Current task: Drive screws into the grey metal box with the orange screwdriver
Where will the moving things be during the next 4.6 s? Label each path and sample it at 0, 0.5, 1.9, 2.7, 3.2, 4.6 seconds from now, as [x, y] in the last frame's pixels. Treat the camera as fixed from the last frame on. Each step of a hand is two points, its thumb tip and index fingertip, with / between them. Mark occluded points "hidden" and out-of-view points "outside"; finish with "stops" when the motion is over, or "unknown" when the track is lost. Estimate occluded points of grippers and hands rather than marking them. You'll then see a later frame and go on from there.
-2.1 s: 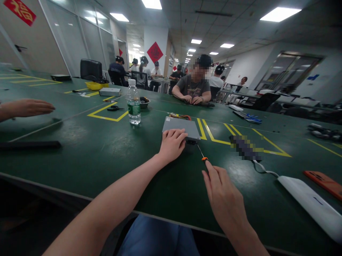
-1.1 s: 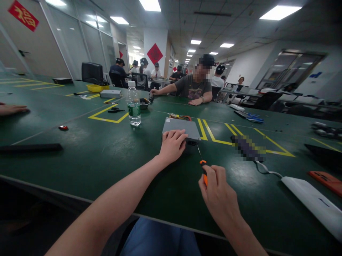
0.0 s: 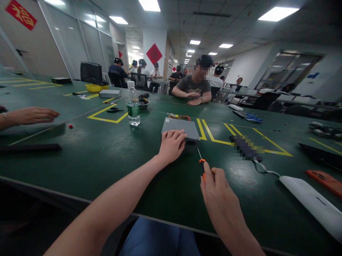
orange and black screwdriver: [203, 165] [203, 167] [192, 164] [193, 161] stops
right hand: [207, 177]/[205, 165] [205, 175]/[205, 172] [194, 172]/[195, 171] [193, 174]/[188, 169] [195, 173]/[194, 166] [194, 174]/[192, 164]

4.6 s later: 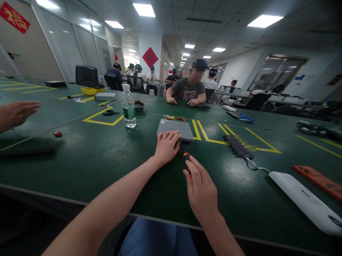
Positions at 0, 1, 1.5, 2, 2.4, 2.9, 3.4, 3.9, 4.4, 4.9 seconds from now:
right hand: [187, 172]/[186, 163] [185, 173]/[183, 166] [180, 182]/[177, 175] [187, 182]/[186, 171] [186, 183]/[181, 170] [181, 185]/[176, 171] [184, 189]/[177, 174] [186, 188]/[181, 172] [184, 189]/[179, 172] [183, 190]/[180, 171]

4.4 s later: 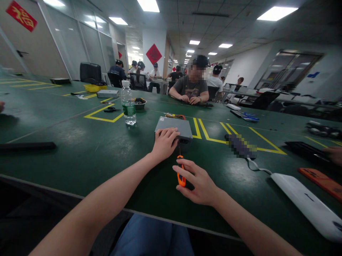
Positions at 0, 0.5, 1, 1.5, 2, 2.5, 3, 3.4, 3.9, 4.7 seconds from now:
orange and black screwdriver: [181, 161] [180, 161] [181, 159] [182, 160] [180, 160] [181, 159] [180, 160] [180, 161] [183, 161] [194, 162]
right hand: [179, 187]/[175, 170] [178, 188]/[175, 168] [177, 189]/[180, 170] [177, 187]/[178, 171] [176, 188]/[178, 172] [176, 187]/[177, 170] [176, 189]/[175, 170] [176, 189]/[174, 169] [181, 187]/[181, 171] [192, 182]/[192, 170]

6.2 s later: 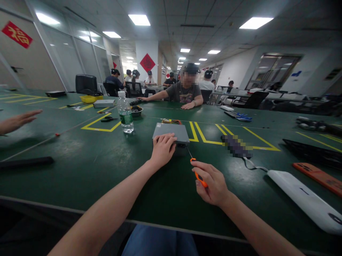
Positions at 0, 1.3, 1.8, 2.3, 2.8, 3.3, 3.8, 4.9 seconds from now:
orange and black screwdriver: [194, 164] [188, 167] [189, 167] [192, 166] [199, 164] [192, 168] [196, 169] [197, 167]
right hand: [198, 181]/[193, 173] [191, 192]/[186, 182] [191, 192]/[184, 182] [192, 190]/[189, 180] [201, 173]/[200, 170] [196, 172]/[197, 174] [198, 175]/[198, 170] [197, 174]/[197, 168]

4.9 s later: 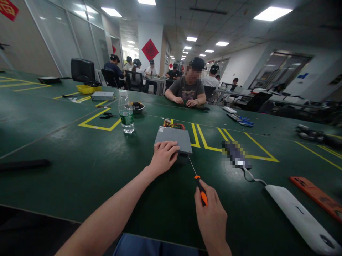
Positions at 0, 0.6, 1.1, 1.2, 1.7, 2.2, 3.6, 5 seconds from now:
orange and black screwdriver: [199, 182] [195, 182] [192, 180] stops
right hand: [198, 190]/[199, 182] [196, 188]/[196, 183] [188, 198]/[184, 196] [190, 203]/[187, 200] [189, 207]/[185, 198] [192, 209]/[189, 202] [190, 209]/[186, 198] [188, 206]/[183, 194]

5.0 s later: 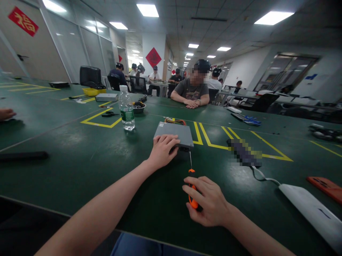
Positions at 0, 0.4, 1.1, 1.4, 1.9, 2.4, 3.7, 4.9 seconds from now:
orange and black screwdriver: [192, 176] [192, 175] [190, 176] [190, 175] [196, 174] [187, 173] [179, 173] [178, 173]
right hand: [189, 203]/[183, 190] [185, 204]/[185, 192] [188, 207]/[184, 191] [186, 206]/[184, 192] [196, 196]/[193, 190] [189, 196]/[185, 189] [178, 205]/[177, 191] [175, 205]/[172, 191]

